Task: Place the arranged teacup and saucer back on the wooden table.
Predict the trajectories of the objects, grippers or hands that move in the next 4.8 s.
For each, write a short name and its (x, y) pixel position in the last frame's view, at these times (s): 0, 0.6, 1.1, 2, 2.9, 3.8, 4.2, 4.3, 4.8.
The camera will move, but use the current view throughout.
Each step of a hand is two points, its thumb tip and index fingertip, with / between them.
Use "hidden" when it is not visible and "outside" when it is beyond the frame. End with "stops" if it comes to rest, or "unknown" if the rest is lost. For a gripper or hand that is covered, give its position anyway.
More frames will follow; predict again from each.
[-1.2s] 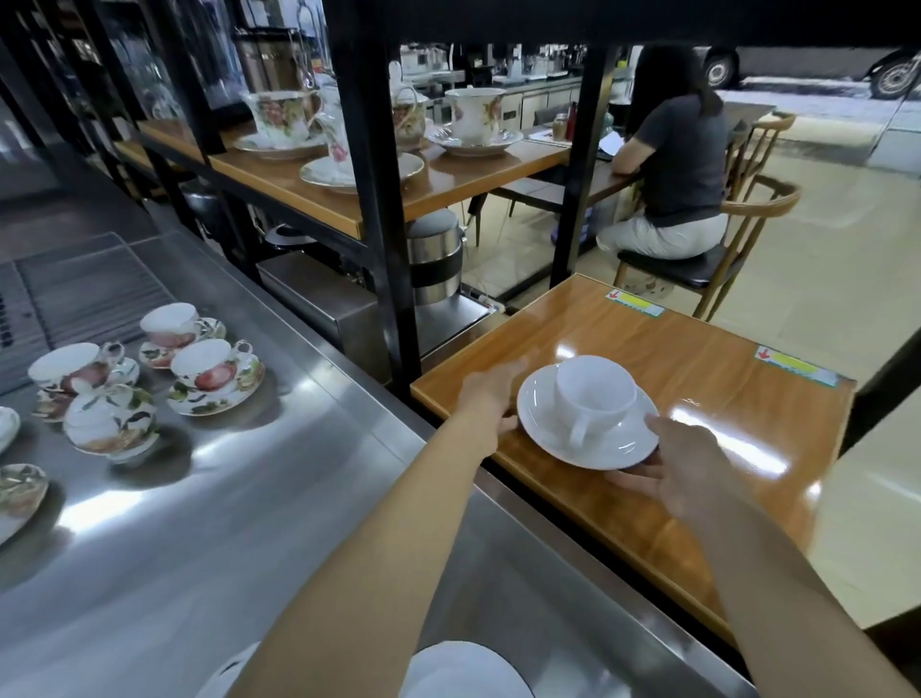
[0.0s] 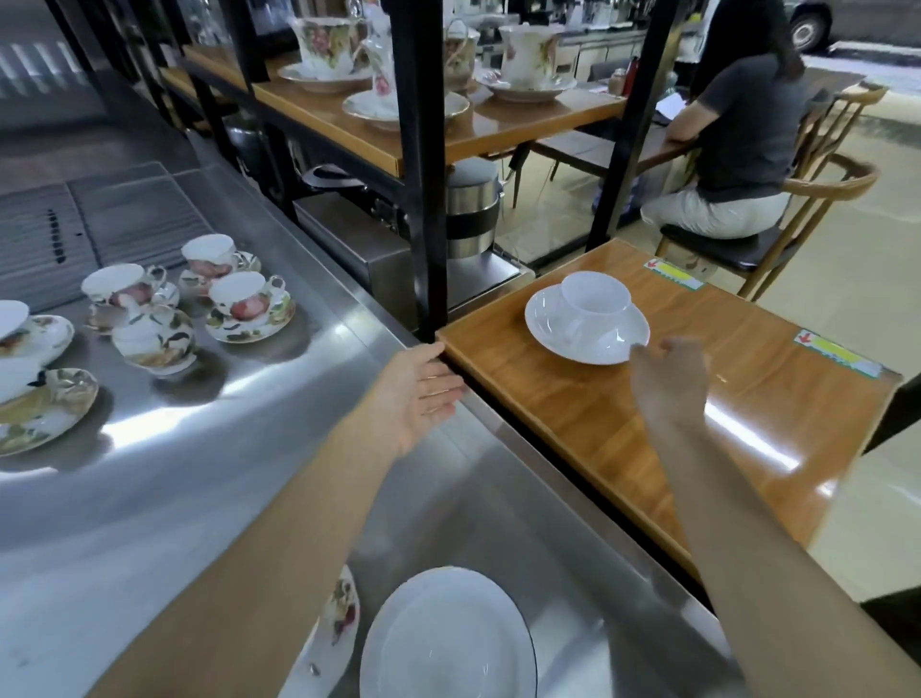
wide white teacup and thin-rimmed saucer: (448, 643) (448, 643) (458, 635) (640, 446) (712, 434) (753, 378) (770, 360) stops
left hand: (452, 349)/(458, 373) (397, 606)/(385, 604) (403, 685)/outside (600, 410)/(590, 412) (670, 358)/(643, 381) (720, 322)/(707, 347) (740, 308)/(723, 333) (744, 310)/(723, 336) (615, 302)/(590, 331)
right hand: (643, 339)/(666, 334) (480, 561)/(498, 526) (492, 641)/(491, 647) (716, 447)/(712, 462) (804, 454)/(795, 471) (749, 437)/(756, 419) (777, 424)/(786, 399) (776, 420)/(785, 395) (654, 347)/(636, 369)

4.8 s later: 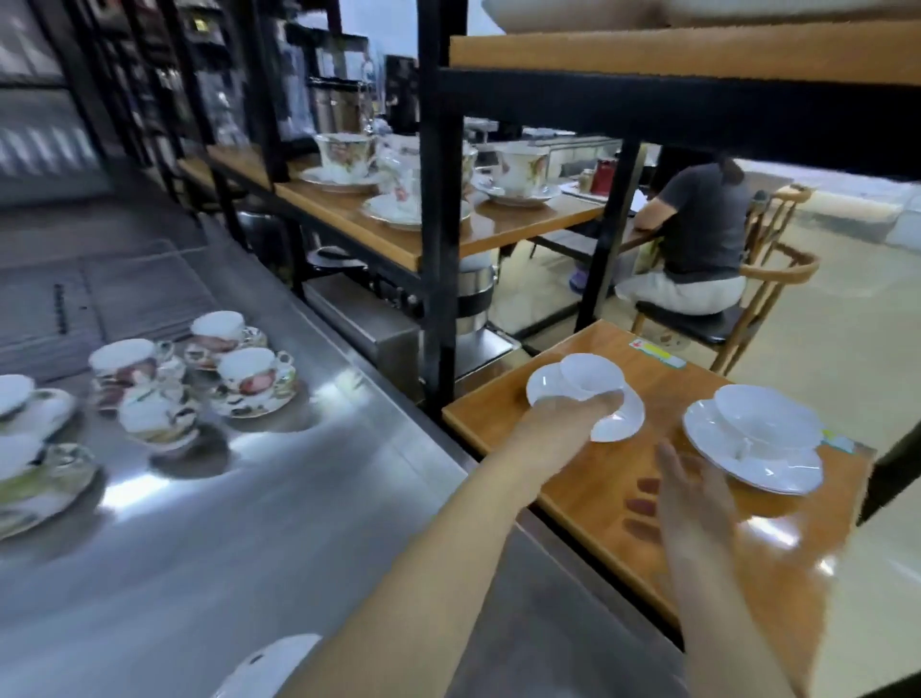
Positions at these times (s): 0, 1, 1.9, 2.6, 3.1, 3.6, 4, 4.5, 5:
white teacup with floral saucer: (269, 671) outside (665, 510) (694, 513) (697, 513) (697, 514) (704, 516) (707, 518) (696, 516)
left hand: (625, 389)/(600, 412) outside (643, 460)/(614, 461) (682, 457)/(659, 460) (646, 442)/(632, 460) (652, 471)/(633, 483) (660, 431)/(668, 460) (684, 428)/(686, 461) (543, 341)/(552, 360)
right hand: (661, 429)/(643, 448) outside (723, 504)/(732, 521) (750, 503)/(772, 523) (792, 521)/(796, 537) (767, 574)/(758, 566) (758, 555)/(780, 505) (753, 576)/(770, 510) (715, 413)/(713, 376)

